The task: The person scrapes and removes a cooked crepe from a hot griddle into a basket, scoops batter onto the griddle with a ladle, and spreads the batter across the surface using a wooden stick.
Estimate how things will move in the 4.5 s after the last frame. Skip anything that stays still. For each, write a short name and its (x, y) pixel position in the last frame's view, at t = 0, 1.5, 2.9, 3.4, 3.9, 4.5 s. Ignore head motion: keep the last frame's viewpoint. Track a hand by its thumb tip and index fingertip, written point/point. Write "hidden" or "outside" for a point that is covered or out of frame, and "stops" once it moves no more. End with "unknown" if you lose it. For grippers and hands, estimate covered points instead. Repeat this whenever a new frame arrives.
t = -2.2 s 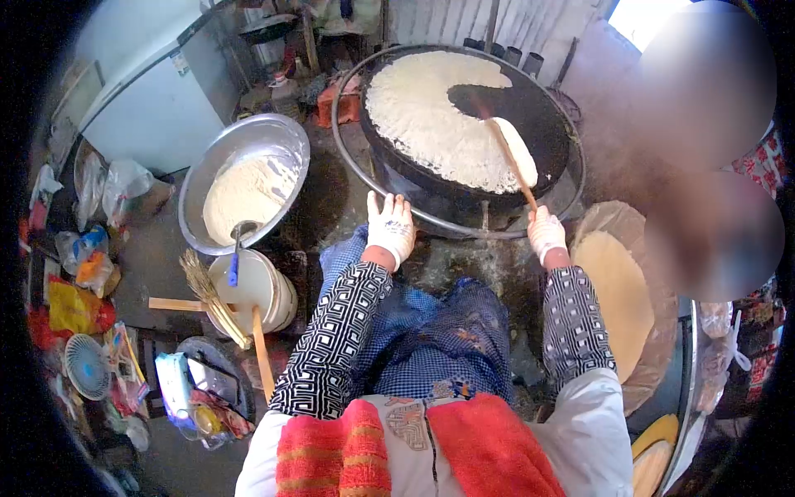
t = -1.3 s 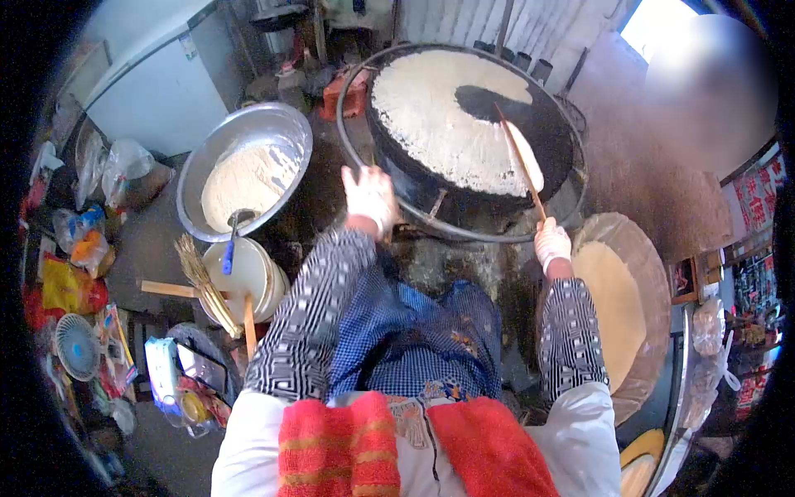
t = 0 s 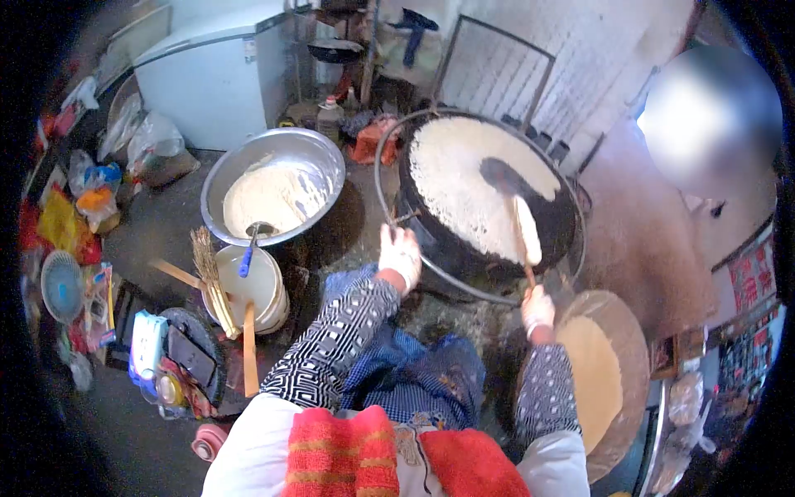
short wooden spreading stick: (522, 242) (531, 245) (525, 263) (519, 262) (527, 266) (521, 276)
round rotating griddle with ring rail: (487, 199) (478, 207) (503, 218) (508, 220) (505, 223) (502, 236)
left hand: (417, 262)/(417, 242) (406, 261)/(408, 246) (420, 282)/(421, 257) (465, 319)/(469, 296) (443, 303)/(446, 283) (420, 290)/(419, 269)
right hand: (530, 292)/(535, 295) (536, 295)/(542, 299) (529, 304)/(533, 307) (524, 306)/(527, 308) (527, 305)/(530, 309) (524, 318)/(527, 321)

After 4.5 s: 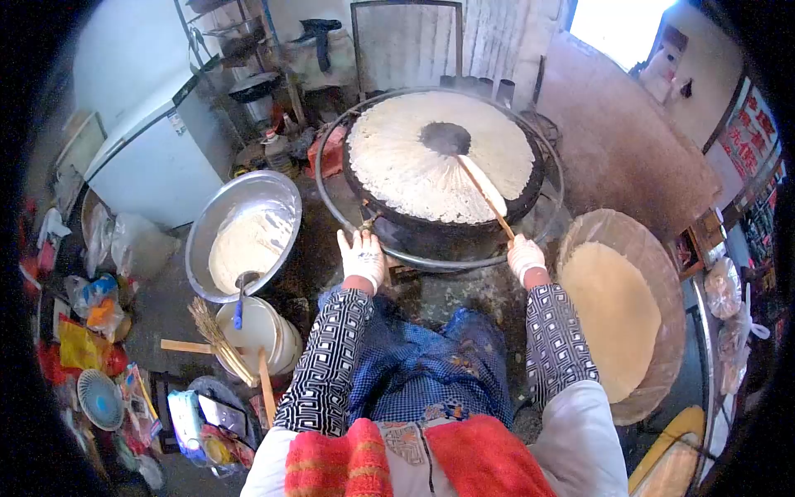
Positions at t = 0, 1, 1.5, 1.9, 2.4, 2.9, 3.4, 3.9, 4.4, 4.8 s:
short wooden spreading stick: (486, 199) (491, 277) (468, 207) (470, 226) (496, 233) (474, 225) (511, 235) (508, 262) (517, 241) (507, 248)
round rotating griddle with ring rail: (442, 164) (455, 175) (447, 177) (455, 190) (462, 194) (457, 194) (469, 198) (486, 220) (478, 219) (479, 228)
left hand: (380, 254)/(371, 234) (440, 289)/(436, 269) (407, 286)/(405, 268) (407, 293)/(401, 276) (427, 307)/(421, 286) (399, 287)/(394, 269) (405, 296)/(399, 275) (452, 356)/(452, 336) (413, 317)/(408, 297) (425, 315)/(426, 293)
right hand: (508, 242)/(515, 245) (535, 337)/(544, 333) (501, 258)/(508, 256) (513, 281)/(519, 279) (529, 285)/(534, 287) (512, 272)/(517, 271) (533, 285)/(537, 286) (548, 313)/(551, 313) (540, 286)/(542, 288) (537, 295)/(542, 296)

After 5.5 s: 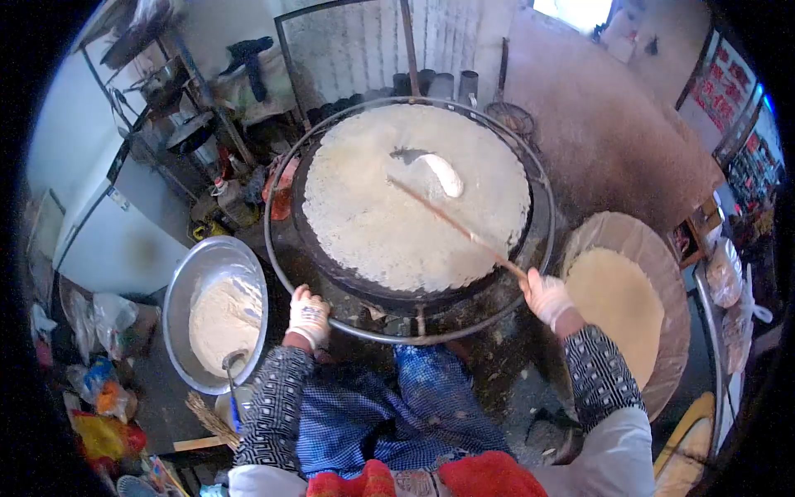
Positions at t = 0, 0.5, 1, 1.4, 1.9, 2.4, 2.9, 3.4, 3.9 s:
short wooden spreading stick: (460, 229) (449, 219) (477, 236) (444, 224) (403, 244) (448, 283) (434, 284) (454, 292) (478, 237)
metal ladle with blue handle: (232, 385) (232, 385) (232, 385) (232, 385) (235, 386) (232, 378) (245, 345) (420, 224) (351, 263)
left hand: (325, 321)/(323, 313) (288, 271)/(294, 265) (302, 292)/(301, 291) (425, 363)/(417, 342) (266, 393)/(253, 383) (248, 413)/(230, 396) (265, 370)/(246, 349) (437, 288)/(413, 260) (354, 301)/(358, 305)
right hand: (526, 281)/(534, 277) (496, 282)/(506, 281) (493, 291)/(492, 279) (464, 279)/(465, 266) (416, 306)/(416, 292) (447, 347)/(450, 329) (449, 345)/(445, 328) (454, 362)/(450, 345) (494, 329)/(500, 308)

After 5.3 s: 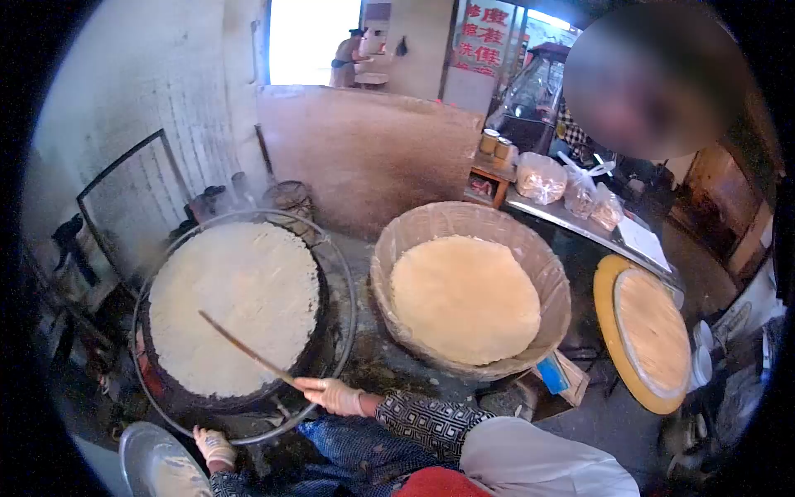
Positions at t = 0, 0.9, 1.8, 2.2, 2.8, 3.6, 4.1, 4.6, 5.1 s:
short wooden spreading stick: (252, 354) (242, 365) (278, 339) (313, 254) (281, 310) (267, 330) (259, 354) (289, 308) (275, 367)
left hand: (226, 444)/(220, 441) (262, 433)/(244, 420) (327, 412)/(301, 404) (311, 419)/(293, 410) (251, 433)/(250, 436) (256, 441)/(246, 427) (288, 427)/(277, 424) (325, 401)/(313, 394) (284, 429)/(275, 423)
right hand: (304, 395)/(293, 380) (298, 403)/(286, 391) (327, 381)/(318, 371) (336, 287)/(331, 277) (328, 347)/(315, 338) (319, 359)/(299, 343) (309, 398)/(296, 386) (330, 359)/(319, 345) (338, 382)/(316, 373)

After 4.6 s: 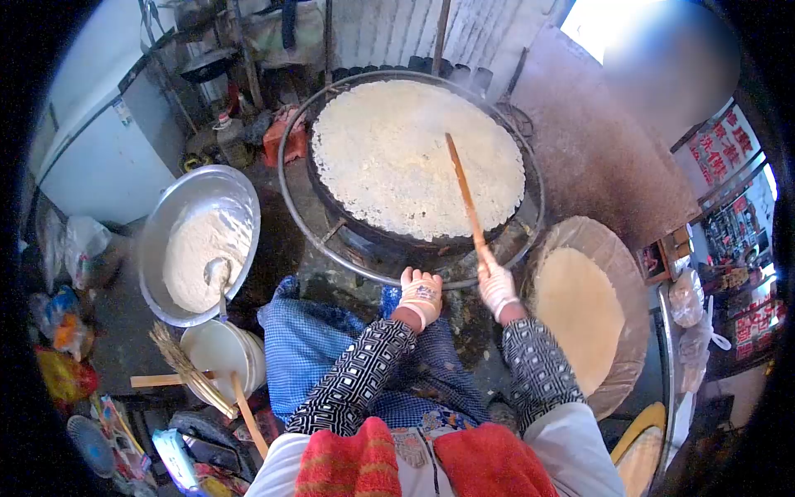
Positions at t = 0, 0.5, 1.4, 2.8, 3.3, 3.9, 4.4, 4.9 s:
short wooden spreading stick: (467, 201) (410, 232) (516, 188) (241, 404) (241, 404) hidden hidden hidden
long flat wooden scraper: (250, 416) (250, 416) hidden (208, 396) (278, 204) (509, 278) (431, 224) (371, 245)
left hand: (437, 296)/(432, 282) (378, 286)/(376, 274) (292, 213)/(292, 214) (393, 334)/(387, 324) (384, 319)/(380, 307) (497, 292)/(507, 246) (418, 228)/(416, 185) (357, 253)/(342, 202)
right hand: (475, 270)/(477, 251) (469, 293)/(461, 269) (526, 238)/(529, 224) (223, 386)/(234, 408) (420, 377)/(395, 341) (493, 382)/(505, 358) (450, 298)/(444, 284) (410, 331)/(412, 303)

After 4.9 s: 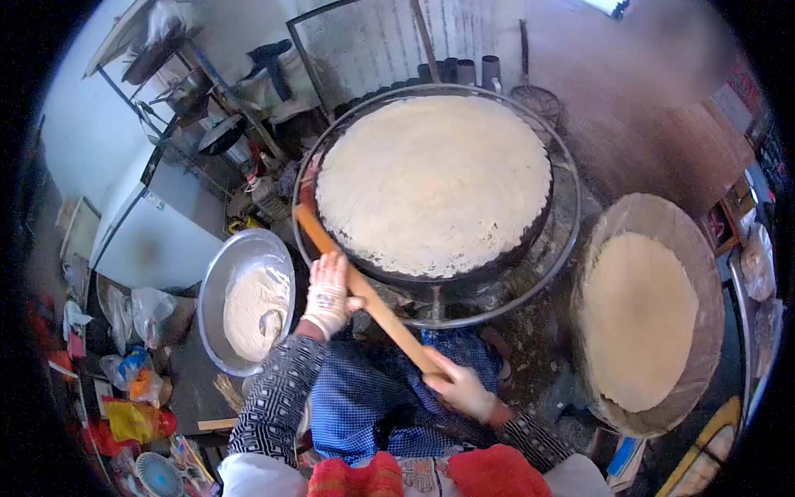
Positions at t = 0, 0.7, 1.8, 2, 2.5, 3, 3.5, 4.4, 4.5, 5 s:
long flat wooden scraper: (373, 302) (449, 272) (466, 280) (398, 288) (367, 293) (457, 313) (503, 297) (384, 319) (435, 297) (472, 244)
left hand: (373, 303)/(347, 254) (446, 267)/(437, 219) (462, 274)/(450, 227) (394, 281)/(376, 237) (381, 324)/(366, 310) (465, 371)/(461, 330) (495, 290)/(497, 239) (387, 324)/(360, 275) (438, 309)/(417, 252) (468, 232)/(460, 194)
right hand: (433, 380)/(435, 348) (477, 358)/(473, 334) (500, 365)/(494, 343) (440, 366)/(441, 339) (423, 369)/(427, 341) (503, 428)/(511, 399) (517, 392)/(512, 370) (446, 402)/(448, 372) (478, 401)/(486, 372) (499, 319)/(492, 304)

